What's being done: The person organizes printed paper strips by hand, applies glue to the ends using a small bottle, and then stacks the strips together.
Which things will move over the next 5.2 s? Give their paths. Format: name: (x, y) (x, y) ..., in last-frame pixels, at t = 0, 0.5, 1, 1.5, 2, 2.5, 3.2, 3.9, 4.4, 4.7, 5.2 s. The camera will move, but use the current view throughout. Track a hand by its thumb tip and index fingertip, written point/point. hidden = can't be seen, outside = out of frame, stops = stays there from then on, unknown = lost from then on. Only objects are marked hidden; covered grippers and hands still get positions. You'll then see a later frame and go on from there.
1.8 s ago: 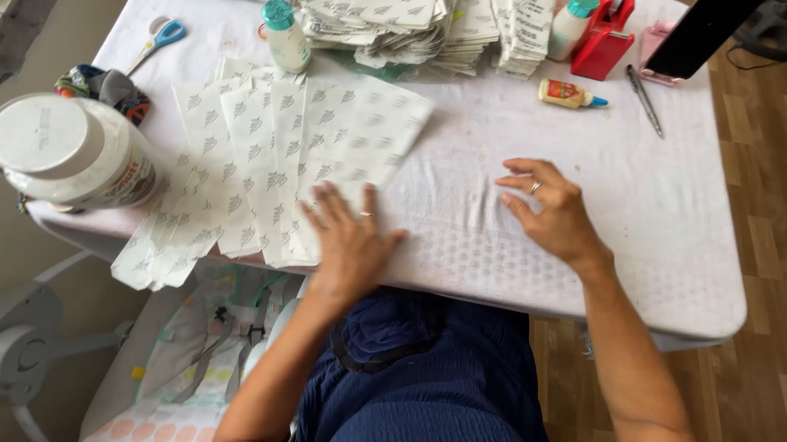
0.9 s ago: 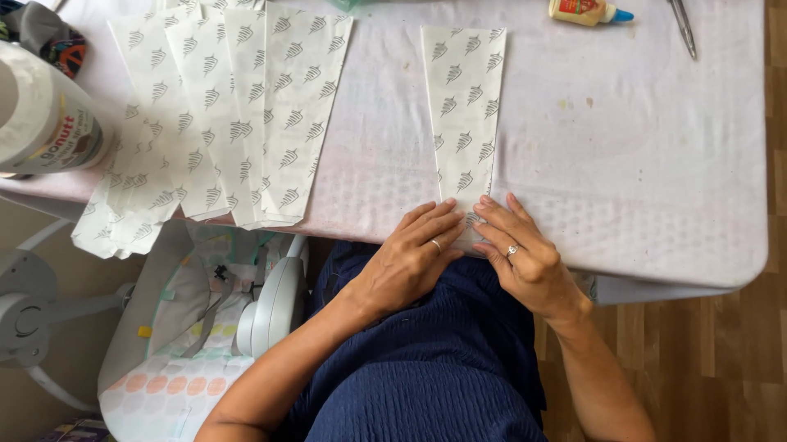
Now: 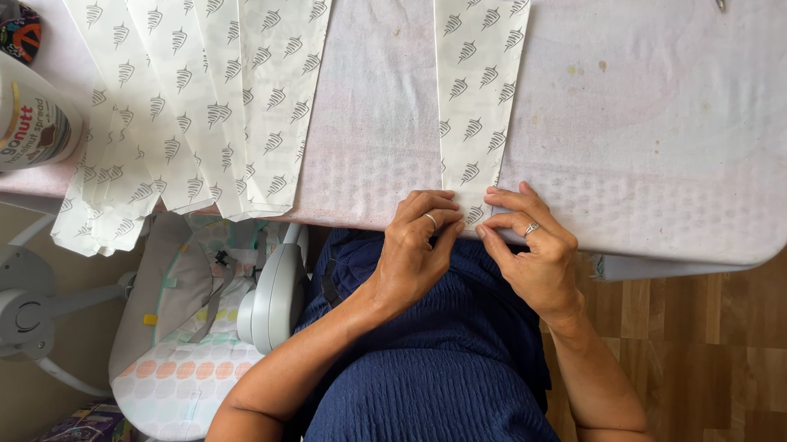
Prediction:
leaf-printed paper strip: (477, 108) (479, 107) (608, 116) (761, 134) (774, 150) stops
leaf-printed paper strip: (280, 98) (280, 98) (320, 86) (565, 101) (568, 112) (554, 113) (555, 117) (729, 135) (722, 136) stops
leaf-printed paper strip: (226, 104) (226, 104) (226, 104) (226, 104) (226, 104) (226, 104) (226, 104) (226, 104) (226, 104) (249, 89) (480, 87)
leaf-printed paper strip: (187, 104) (187, 104) (187, 104) (187, 104) (187, 104) (187, 104) (187, 104) hidden hidden hidden (394, 92)
left hand: (463, 221)/(460, 219) (446, 221)/(457, 218) (372, 177)/(345, 126) (572, 213)/(587, 166) (527, 238)/(531, 220) (525, 232)/(517, 230) (518, 231)/(545, 200) (676, 241)/(709, 213) (649, 233)/(674, 194) (275, 129)/(276, 78) (467, 140)/(442, 91)
right hand: (477, 221)/(487, 226) (502, 216)/(485, 204) (606, 227)/(602, 201) (778, 236)/(768, 216) (544, 236)/(551, 229) (547, 232)/(553, 236) (583, 233)/(580, 217) (780, 246)/outside (751, 242)/(774, 227) unknown

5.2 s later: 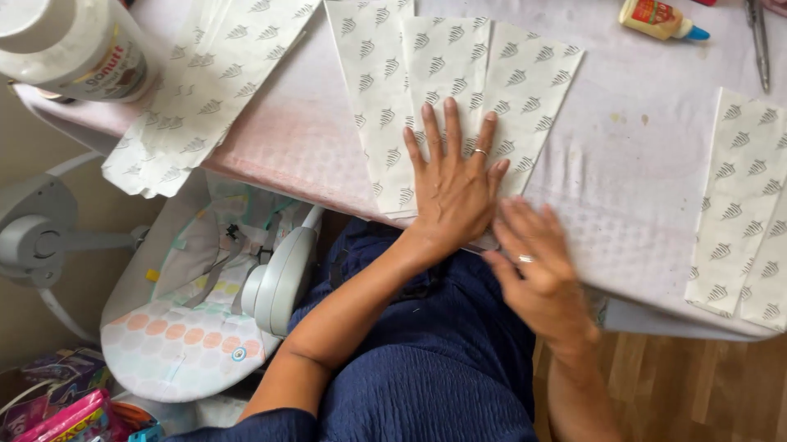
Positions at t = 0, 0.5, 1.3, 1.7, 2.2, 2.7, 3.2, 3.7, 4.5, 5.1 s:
leaf-printed paper strip: (523, 117) (569, 144) (560, 154) (562, 158) (649, 172) (687, 190) stops
leaf-printed paper strip: (443, 104) (454, 121) (454, 121) (454, 121) (454, 121) (454, 121) (451, 115) (542, 136) (544, 145) (543, 144)
leaf-printed paper strip: (375, 104) (391, 96) stops
left hand: (503, 161)/(489, 112) (531, 255)/(538, 234) (532, 247)/(533, 241) (519, 248)/(542, 228) (612, 274)/(646, 250) (663, 283)/(699, 261) (436, 195)/(480, 155) (527, 217)/(535, 198) (520, 244)/(517, 240) (501, 244)/(527, 217)
right hand: (491, 248)/(500, 220) (531, 260)/(545, 239) (544, 250)/(553, 256) (555, 258)/(559, 254) (744, 308)/(750, 297) (722, 302)/(734, 292) (703, 291)/(721, 280) (528, 252)/(534, 234) (528, 244)/(535, 250) (539, 250)/(544, 247)

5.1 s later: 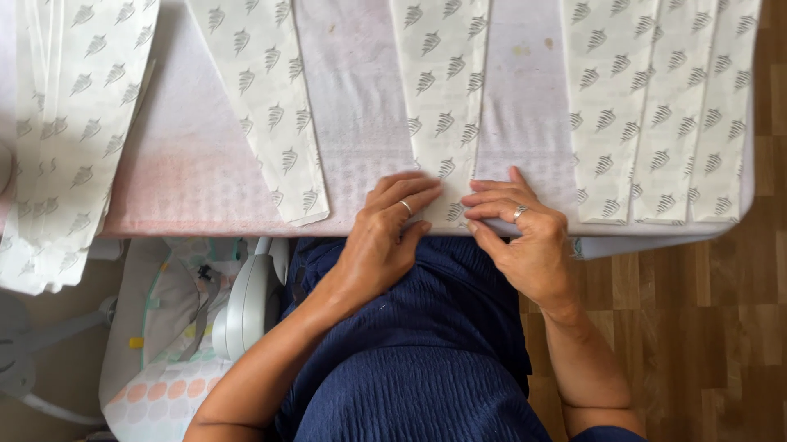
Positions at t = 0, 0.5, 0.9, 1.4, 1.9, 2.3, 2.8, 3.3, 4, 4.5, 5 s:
leaf-printed paper strip: (443, 104) (525, 100) (545, 99) (550, 106) stops
leaf-printed paper strip: (264, 104) (264, 104) (264, 104) (328, 87) (426, 107) (426, 105) (431, 111) (473, 103) (498, 102) stops
fanned pile of paper strips: (76, 135) (76, 135) (76, 135) (76, 135) (76, 135) (76, 135) (76, 135) (76, 135) (76, 135) (81, 127) (62, 169)
left hand: (429, 224)/(444, 190) (523, 221)/(544, 182) (534, 222)/(562, 182) (338, 204)/(363, 142) (426, 235)/(421, 220) (424, 227)/(419, 223) (412, 223)/(420, 202) (468, 221)/(484, 186) (454, 208)/(468, 176) (93, 150)/(60, 110) (349, 147)/(296, 106)
right hand: (467, 220)/(469, 217) (616, 214)/(619, 194) (612, 216)/(621, 196) (569, 212)/(571, 199) (431, 234)/(434, 219) (434, 225)/(441, 226) (447, 219)/(449, 220) (549, 214)/(556, 191) (543, 217)/(552, 199) (500, 216)/(505, 196) (382, 227)/(367, 198)

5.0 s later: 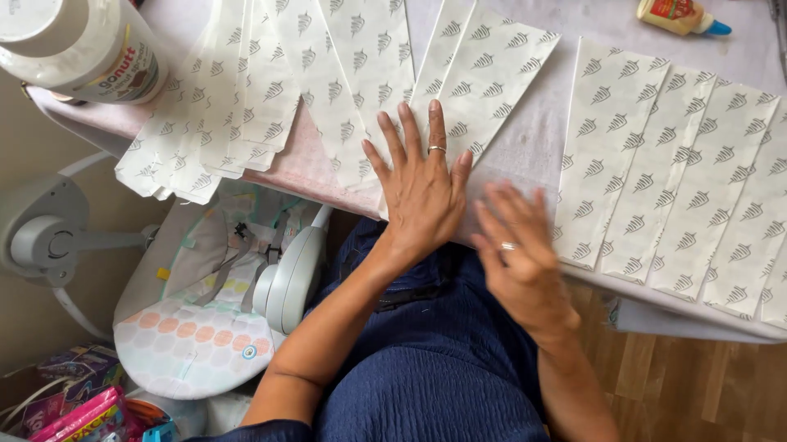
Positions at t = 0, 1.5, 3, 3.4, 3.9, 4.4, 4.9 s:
leaf-printed paper strip: (492, 98) (527, 135) (553, 145) (561, 139) stops
leaf-printed paper strip: (437, 74) (448, 125) (448, 125) (453, 115) (490, 120) (503, 131) (502, 126)
leaf-printed paper strip: (375, 74) (401, 86) stops
leaf-printed paper strip: (326, 98) (343, 94) stops
left hand: (465, 154)/(433, 104) (494, 229)/(490, 226) (509, 240)/(544, 226) (450, 195)/(477, 166) (510, 200)/(516, 157) (477, 226)/(479, 211) (473, 229)/(471, 220)
right hand: (479, 233)/(480, 202) (506, 232)/(514, 235) (582, 254)/(595, 233) (603, 260)/(624, 239) (524, 239)/(533, 217) (508, 238)/(517, 219) (481, 234)/(492, 230)

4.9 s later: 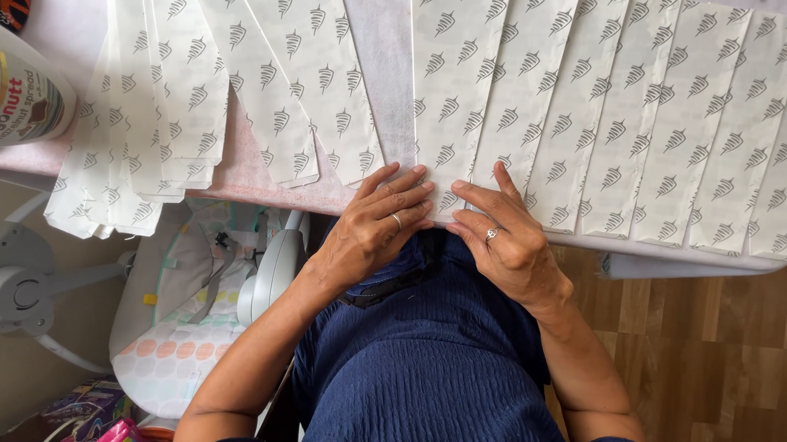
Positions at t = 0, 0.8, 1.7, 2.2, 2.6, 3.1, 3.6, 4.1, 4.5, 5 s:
leaf-printed paper strip: (326, 86) (326, 86) (376, 91) (374, 101) (369, 103) (368, 101) (373, 105) (369, 94) stops
leaf-printed paper strip: (273, 92) (273, 92) (273, 92) (273, 92) (273, 92) (273, 92) (273, 92) (264, 89) (306, 94) (311, 92)
left hand: (437, 218)/(433, 207) (438, 208)/(431, 202) (377, 190)/(393, 159) (375, 201)/(386, 173) (366, 211)/(370, 210) (372, 208)/(366, 206) (380, 204)/(365, 198) (300, 168)/(293, 137) (327, 197)/(334, 167) (321, 188)/(342, 160)
right hand: (447, 221)/(458, 214) (453, 207)/(460, 207) (455, 212)/(448, 190) (455, 211)/(445, 184) (385, 213)/(388, 202) (385, 205)/(394, 205) (393, 199)/(397, 203) (396, 201)/(385, 185) stops

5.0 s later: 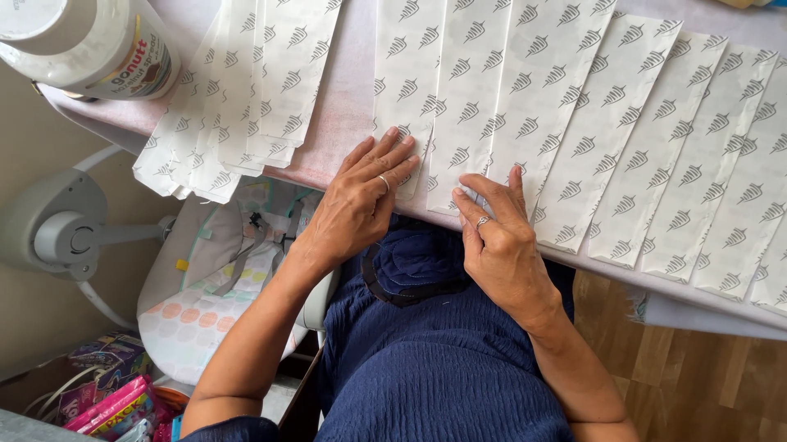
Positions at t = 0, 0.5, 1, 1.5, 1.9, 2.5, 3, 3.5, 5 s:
leaf-printed paper strip: (295, 74) (295, 74) (295, 74) (295, 74) (295, 74) (295, 74) (295, 74) (364, 67) (365, 77)
left hand: (395, 183)/(421, 160) (397, 192)/(426, 169) (392, 191)/(423, 170) (386, 199)/(388, 195) (380, 192)/(383, 192) (374, 180)/(385, 178) (323, 156)/(343, 149) (355, 168)/(351, 142) (331, 177)/(330, 176)
right hand: (462, 211)/(454, 190) (463, 211)/(455, 190) (467, 210)/(455, 185) (397, 206)/(402, 194) (397, 198)/(404, 198) (405, 195)/(411, 197) (406, 196)/(405, 190) (404, 199)/(395, 179) (344, 181)/(352, 182)

